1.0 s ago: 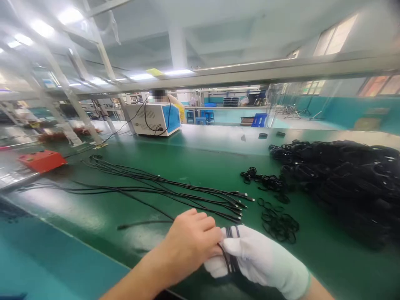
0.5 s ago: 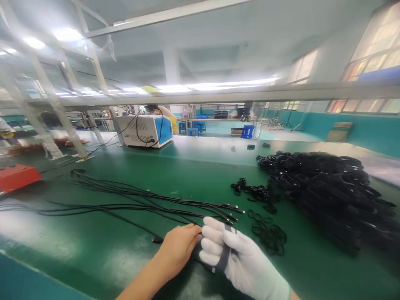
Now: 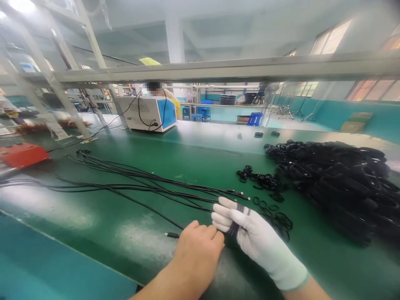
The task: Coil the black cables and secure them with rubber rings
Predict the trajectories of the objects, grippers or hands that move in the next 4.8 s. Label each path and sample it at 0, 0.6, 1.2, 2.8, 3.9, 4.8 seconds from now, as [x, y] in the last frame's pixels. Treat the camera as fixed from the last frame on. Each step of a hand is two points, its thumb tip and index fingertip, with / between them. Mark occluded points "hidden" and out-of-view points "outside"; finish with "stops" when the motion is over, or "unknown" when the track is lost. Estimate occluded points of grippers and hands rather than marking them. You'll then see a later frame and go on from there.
black cable: [235, 225] [224, 250] [227, 237] [225, 246] [225, 237] [295, 196]
left hand: [216, 239]/[216, 249] [220, 229]/[218, 233] [216, 227]/[220, 227] [214, 232]/[231, 240] [213, 227]/[218, 227] [247, 215]/[250, 219]
right hand: [231, 210]/[222, 201] [221, 245]/[206, 245] [224, 244]/[207, 248] [216, 281]/[201, 225] [217, 248]/[207, 243] [292, 186]/[278, 180]

